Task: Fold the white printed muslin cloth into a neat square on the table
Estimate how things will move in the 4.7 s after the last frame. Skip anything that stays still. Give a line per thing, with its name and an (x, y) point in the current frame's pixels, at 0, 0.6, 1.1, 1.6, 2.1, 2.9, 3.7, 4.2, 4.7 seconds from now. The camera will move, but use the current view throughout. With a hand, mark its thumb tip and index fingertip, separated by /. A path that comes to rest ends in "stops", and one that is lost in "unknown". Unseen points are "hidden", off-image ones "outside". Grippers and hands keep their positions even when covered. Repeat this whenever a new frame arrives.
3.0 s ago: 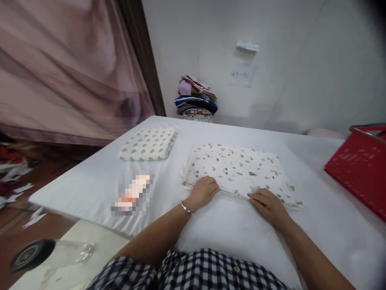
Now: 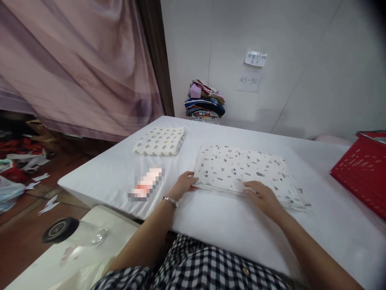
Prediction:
white printed muslin cloth: (245, 172) (243, 172) (242, 172) (242, 168) (242, 168) (242, 168) (242, 168) (240, 167) (238, 166)
left hand: (201, 178)/(196, 175) (199, 179)/(195, 174) (195, 182)/(193, 173) (194, 180)/(193, 173) (214, 175)/(213, 165) (212, 174)/(211, 166) (219, 151)/(215, 145) (210, 144)/(205, 146) (207, 142)/(205, 142)
right hand: (249, 190)/(246, 185) (211, 187)/(208, 188) (211, 189)/(208, 192) (225, 178)/(224, 169) (235, 179)/(235, 169) (276, 181)/(281, 175) (261, 155)/(265, 152) (271, 152)/(275, 154) (277, 152)/(281, 150)

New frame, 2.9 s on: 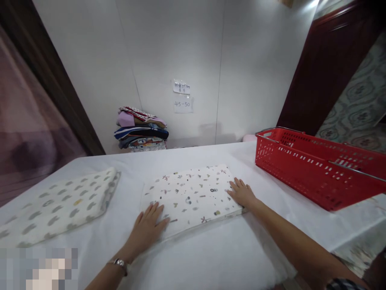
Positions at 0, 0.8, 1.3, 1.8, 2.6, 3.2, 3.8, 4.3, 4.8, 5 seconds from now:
white printed muslin cloth: (193, 200) (193, 200) (191, 197) (189, 196) (193, 194) (196, 193) (196, 194) (195, 195) stops
left hand: (165, 218)/(164, 207) (169, 184)/(164, 177) (157, 179)/(151, 183) (154, 177)/(151, 178) (169, 191)/(166, 182) (182, 217)/(183, 204) (189, 227)/(189, 208) stops
right hand: (229, 191)/(230, 182) (211, 170)/(213, 166) (217, 164)/(221, 164) (222, 162)/(224, 160) unknown

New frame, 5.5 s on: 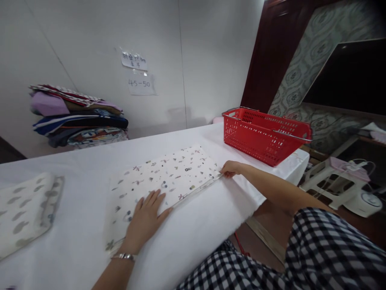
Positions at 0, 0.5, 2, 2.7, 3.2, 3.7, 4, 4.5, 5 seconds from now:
white printed muslin cloth: (166, 180) (167, 181) (165, 182) (167, 183) (170, 182) (174, 182) (175, 182) (170, 183) (170, 183)
left hand: (169, 210)/(165, 195) (169, 210)/(166, 194) (168, 210)/(164, 195) (167, 211)/(164, 196) (159, 220)/(157, 203) (117, 244)/(136, 218) (113, 249)/(134, 219) (146, 214)/(140, 203) (142, 194)/(134, 187)
right hand: (217, 174)/(223, 174) (219, 174)/(221, 173) (214, 171)/(216, 171) (220, 170)/(222, 167) (221, 172)/(222, 170) (225, 172)/(223, 170) (225, 174)/(222, 170) (206, 180)/(204, 172) (206, 180)/(204, 171)

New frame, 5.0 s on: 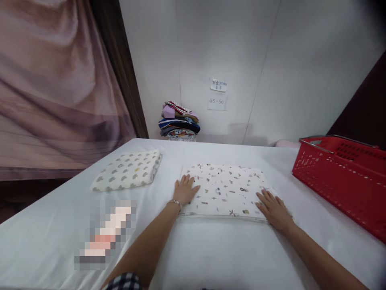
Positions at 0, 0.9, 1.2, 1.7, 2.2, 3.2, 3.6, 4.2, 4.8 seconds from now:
right hand: (259, 204)/(257, 194) (230, 172)/(231, 167) (237, 170)/(240, 165) (255, 170)/(257, 170) unknown

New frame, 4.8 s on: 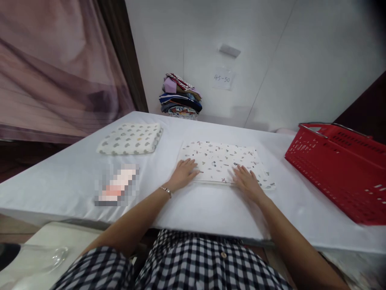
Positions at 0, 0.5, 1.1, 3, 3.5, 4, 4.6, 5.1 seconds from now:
white printed muslin cloth: (222, 163) (222, 163) (221, 165) (244, 164) (243, 160) (243, 162) stops
left hand: (198, 172)/(198, 165) (194, 184)/(196, 178) (176, 167)/(175, 165) (242, 156)/(239, 151) (245, 165)/(240, 158) (251, 169)/(247, 159) (256, 172)/(254, 169) (243, 165)/(241, 161)
right hand: (236, 179)/(234, 171) (232, 185)/(231, 176) (209, 188)/(208, 175) unknown

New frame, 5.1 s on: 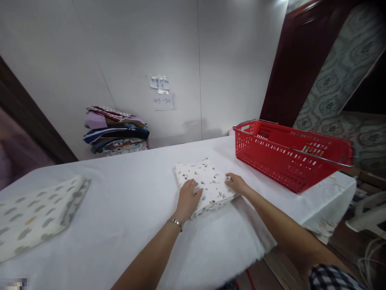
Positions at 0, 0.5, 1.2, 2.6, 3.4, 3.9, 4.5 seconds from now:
white printed muslin cloth: (204, 184) (204, 185) (180, 195) (169, 193) (168, 195) stops
left hand: (200, 188)/(198, 184) (192, 187)/(188, 184) (162, 191)/(157, 186) (151, 224)/(153, 222) (145, 230)/(148, 221) (126, 226)/(129, 228) (133, 220)/(129, 228)

